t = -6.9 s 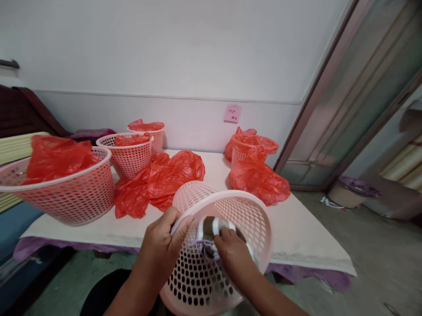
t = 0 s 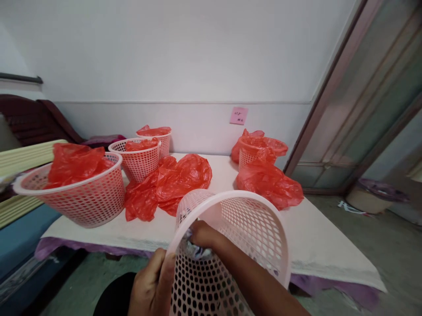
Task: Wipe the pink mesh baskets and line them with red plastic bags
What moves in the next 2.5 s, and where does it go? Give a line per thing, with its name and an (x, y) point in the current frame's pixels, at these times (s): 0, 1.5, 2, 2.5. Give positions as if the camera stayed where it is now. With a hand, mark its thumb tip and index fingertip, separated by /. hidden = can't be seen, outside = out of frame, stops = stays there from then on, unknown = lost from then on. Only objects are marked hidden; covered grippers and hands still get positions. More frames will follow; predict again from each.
brown and white striped cloth: (198, 248) (208, 233) (195, 241) hidden
left hand: (174, 254)/(174, 278) (176, 251)/(171, 274) (182, 255)/(179, 277) (183, 256)/(180, 277)
right hand: (185, 237)/(186, 234) (201, 231)/(205, 227) (195, 231)/(191, 224) unknown

